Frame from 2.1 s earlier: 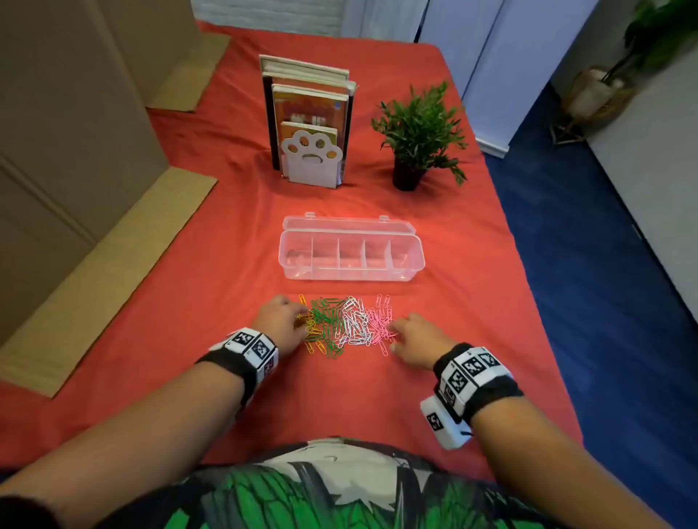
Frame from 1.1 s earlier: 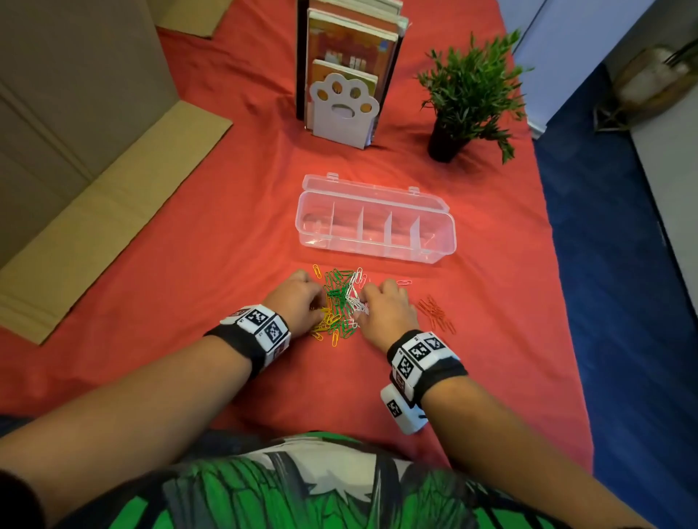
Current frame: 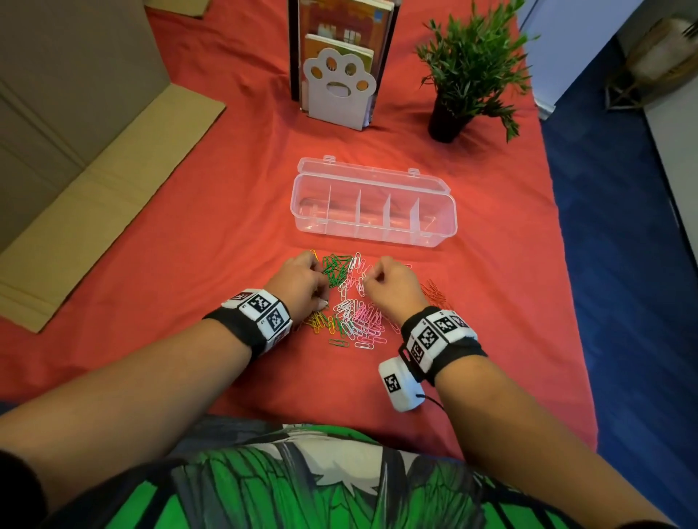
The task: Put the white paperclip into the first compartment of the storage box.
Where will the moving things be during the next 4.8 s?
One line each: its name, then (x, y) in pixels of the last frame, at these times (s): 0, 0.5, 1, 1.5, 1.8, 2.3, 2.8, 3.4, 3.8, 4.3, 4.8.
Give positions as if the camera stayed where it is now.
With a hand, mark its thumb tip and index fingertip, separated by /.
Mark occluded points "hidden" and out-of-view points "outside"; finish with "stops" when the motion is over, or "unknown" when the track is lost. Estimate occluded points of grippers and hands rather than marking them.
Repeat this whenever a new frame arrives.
bunch of white paperclips: hidden (318, 271) hidden hidden hidden (342, 273) (341, 291) (329, 287) hidden hidden hidden
bunch of white paperclips: hidden (362, 268) (369, 267) (377, 266) (381, 266) (387, 278) (396, 293) hidden hidden hidden hidden
left hand: (324, 307)/(326, 300) (328, 280)/(332, 273) (338, 257)/(347, 252) (339, 288)/(349, 279) (333, 288)/(336, 282) (334, 276)/(346, 274) (339, 286)/(357, 277) (335, 267)/(346, 268) (340, 298)/(340, 291) (328, 290)/(322, 289) (335, 275)/(341, 272)
right hand: (371, 279)/(369, 281) (367, 270)/(360, 257) (365, 258)/(358, 261) (351, 259)/(363, 251) (370, 266)/(371, 268) (388, 269)/(377, 267) (383, 269)/(376, 273) (371, 282)/(365, 284) (370, 280)/(372, 283) (364, 288)/(368, 282) (400, 272)/(394, 271)

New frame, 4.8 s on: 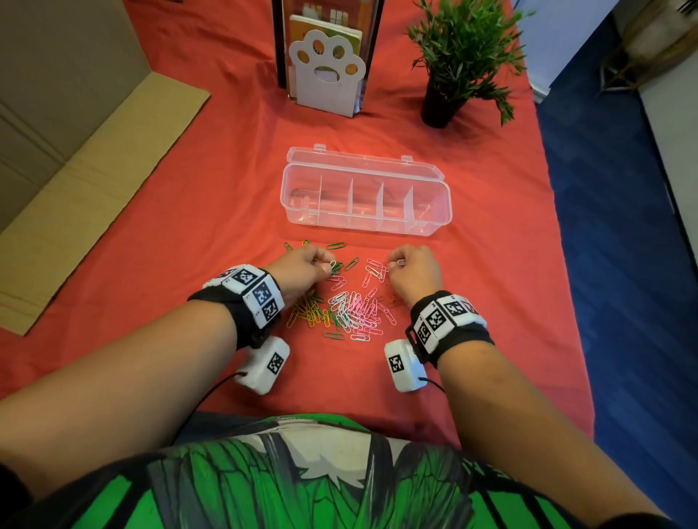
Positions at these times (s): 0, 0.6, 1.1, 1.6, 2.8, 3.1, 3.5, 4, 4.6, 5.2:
bunch of white paperclips: hidden (323, 280) hidden hidden hidden (311, 263) (311, 272) (312, 281) (314, 288) (317, 296)
bunch of white paperclips: hidden (420, 269) hidden hidden (388, 263) (398, 284) hidden hidden hidden (400, 289)
left hand: (328, 267)/(335, 264) (329, 262)/(341, 269) (344, 286)/(342, 288) (344, 296)/(343, 297) (330, 275)/(329, 282) (313, 253)/(320, 253) (334, 271)/(337, 282) (321, 244)/(335, 264) (329, 285)/(323, 288) (342, 270)/(346, 280)
right hand: (394, 262)/(388, 261) (421, 235)/(402, 245) (408, 267)/(410, 261) (410, 273)/(407, 263) (380, 261)/(376, 265) (389, 258)/(375, 257) (377, 264)/(381, 260) (381, 270)/(384, 260) (392, 274)/(390, 264) (390, 272)/(382, 260)

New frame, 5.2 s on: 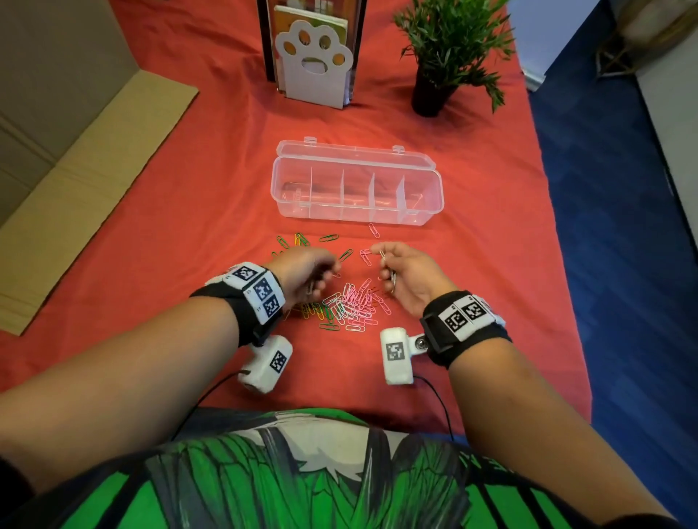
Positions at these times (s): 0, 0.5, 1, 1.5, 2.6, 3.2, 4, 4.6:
bunch of white paperclips: (310, 287) (302, 282) (294, 277) hidden hidden hidden (309, 255) (307, 246)
bunch of white paperclips: (393, 278) hidden hidden hidden hidden (392, 271) (389, 267) (398, 257)
pink paperclips: (360, 301) (406, 265) (399, 281) stops
left hand: (334, 260)/(337, 270) (321, 281)/(309, 283) (310, 253)/(321, 254) (321, 283)/(309, 279) (342, 290)/(342, 288) (332, 285)/(332, 285) (324, 226)/(337, 224) (311, 227)/(331, 223)
right hand: (383, 261)/(374, 249) (382, 296)/(372, 292) (374, 294)/(365, 283) (341, 290)/(350, 278) (394, 265)/(391, 271) (387, 252)/(380, 248) (381, 258)/(367, 243) (392, 249)/(380, 233)

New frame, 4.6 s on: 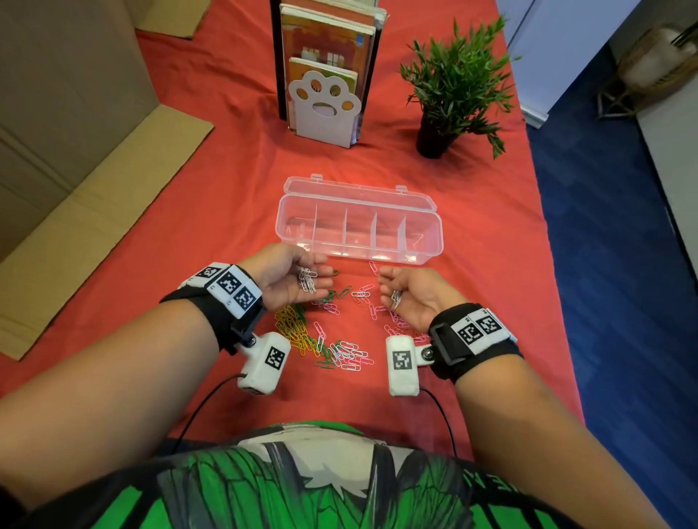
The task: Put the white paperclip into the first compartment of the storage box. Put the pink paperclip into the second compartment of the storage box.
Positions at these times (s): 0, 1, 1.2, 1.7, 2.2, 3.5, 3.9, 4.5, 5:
bunch of white paperclips: (308, 280) (299, 232) stops
left hand: (311, 267)/(331, 264) (270, 249)/(276, 245) (313, 314)/(318, 310) (319, 348)/(324, 330) (309, 308)/(323, 309) (340, 323)/(338, 325) (314, 319)/(324, 312) (316, 320)/(325, 315) (327, 337)/(325, 334)
right hand: (390, 290)/(378, 273) (339, 215)/(324, 201) (353, 278)/(347, 280) (347, 348)/(349, 341) (370, 331)/(370, 335) (368, 300)/(363, 295) (360, 309)/(377, 295) (369, 295)/(372, 283) (372, 311)/(373, 310)

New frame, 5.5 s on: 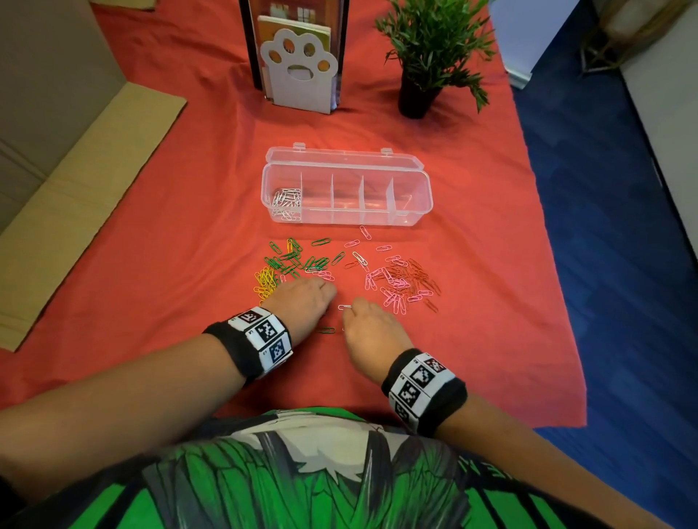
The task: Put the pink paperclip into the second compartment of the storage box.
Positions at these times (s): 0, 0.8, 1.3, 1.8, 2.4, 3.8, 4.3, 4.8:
bunch of white paperclips: hidden hidden (356, 244) hidden hidden (314, 174) hidden hidden
left hand: (325, 300)/(327, 295) (352, 313)/(346, 305) (311, 274)/(317, 273) (308, 266)/(301, 266) (306, 278)/(307, 275) (270, 151)/(274, 161) (277, 275)/(280, 260) (277, 300)/(288, 272)
right hand: (355, 323)/(352, 328) (371, 258)/(368, 257) (362, 250)/(353, 241) (333, 260)/(315, 264) (352, 263)/(330, 257) (319, 170)/(301, 169) (367, 213)/(350, 206) (412, 284)/(402, 279)

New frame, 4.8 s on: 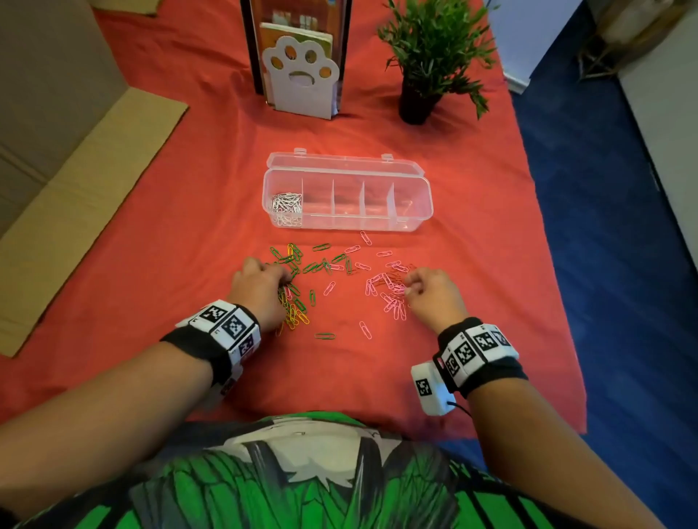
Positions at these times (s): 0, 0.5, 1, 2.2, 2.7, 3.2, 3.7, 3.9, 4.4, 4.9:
pink paperclips: (389, 292) (389, 292) (389, 292) (389, 292) (389, 292) (389, 292) (389, 292) (389, 292) (389, 292) (371, 296)
left hand: (278, 305)/(289, 277) (336, 290)/(332, 280) (340, 269)/(346, 271) (351, 251)/(347, 250) (348, 240)/(351, 249) (351, 268)/(349, 262) (357, 265)/(351, 263) (334, 266)/(339, 266) (351, 269)/(348, 268) (350, 258)/(354, 262)
right hand: (412, 290)/(402, 285) (378, 288)/(384, 280) (412, 262)/(418, 261) (391, 255)/(383, 248) (376, 235)/(371, 235) (382, 260)/(380, 252) (405, 267)/(399, 269) (395, 264)/(398, 265) (392, 267)/(379, 266) (371, 292)/(380, 289)

